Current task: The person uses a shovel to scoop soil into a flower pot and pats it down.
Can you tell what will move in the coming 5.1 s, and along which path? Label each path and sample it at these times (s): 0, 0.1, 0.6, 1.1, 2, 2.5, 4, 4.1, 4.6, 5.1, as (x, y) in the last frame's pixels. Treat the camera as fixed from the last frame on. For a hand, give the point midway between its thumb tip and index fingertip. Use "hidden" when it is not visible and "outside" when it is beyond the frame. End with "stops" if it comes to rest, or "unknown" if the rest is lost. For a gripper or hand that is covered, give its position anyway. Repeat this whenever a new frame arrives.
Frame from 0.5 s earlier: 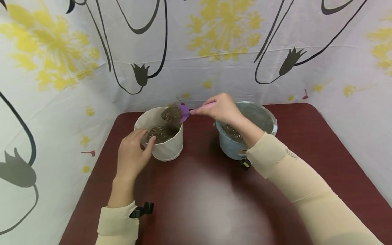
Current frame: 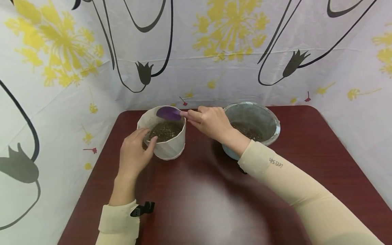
purple shovel with pink handle: (183, 114) (184, 114) (200, 111) (225, 109) (272, 117) (251, 128) (262, 134) (261, 135) (262, 131) (267, 128)
left hand: (157, 134) (158, 134) (171, 130) (190, 126) (230, 130) (233, 132) stops
right hand: (194, 118) (195, 118) (212, 111) (241, 109) (282, 117) (262, 127) (269, 132) (268, 132) (275, 129) (279, 127)

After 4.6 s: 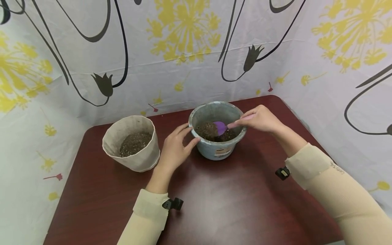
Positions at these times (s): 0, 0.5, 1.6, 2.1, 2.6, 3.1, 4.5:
purple shovel with pink handle: (228, 127) (231, 123) (230, 115) (216, 112) (192, 111) (169, 115) (137, 140)
left hand: (200, 133) (199, 133) (186, 132) (171, 132) (157, 136) (135, 142) (127, 151)
right hand: (239, 123) (242, 120) (242, 112) (228, 106) (206, 106) (181, 111) (143, 140)

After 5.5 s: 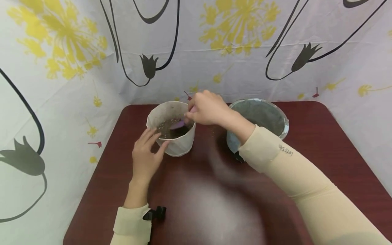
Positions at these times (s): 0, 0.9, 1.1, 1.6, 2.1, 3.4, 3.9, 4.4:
purple shovel with pink handle: (185, 120) (191, 124) (187, 118) (183, 123) (190, 119) (193, 118) (191, 116) (192, 120)
white flower pot: (172, 129) (175, 129) (175, 129) (177, 129) (177, 129) (180, 129) (182, 127) (183, 127)
left hand: (168, 138) (173, 138) (169, 139) (180, 140) (175, 140) (175, 137) (186, 136) (187, 138)
right hand: (190, 117) (193, 115) (190, 115) (188, 124) (195, 119) (199, 119) (199, 118) (201, 122)

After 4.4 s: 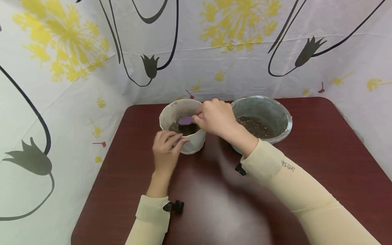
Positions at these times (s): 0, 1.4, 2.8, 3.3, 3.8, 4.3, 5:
purple shovel with pink handle: (193, 119) (196, 119) (200, 119) (200, 119) (199, 119) (201, 117) (202, 121)
right hand: (202, 120) (205, 119) (208, 120) (208, 121) (211, 120) (209, 119) (214, 120)

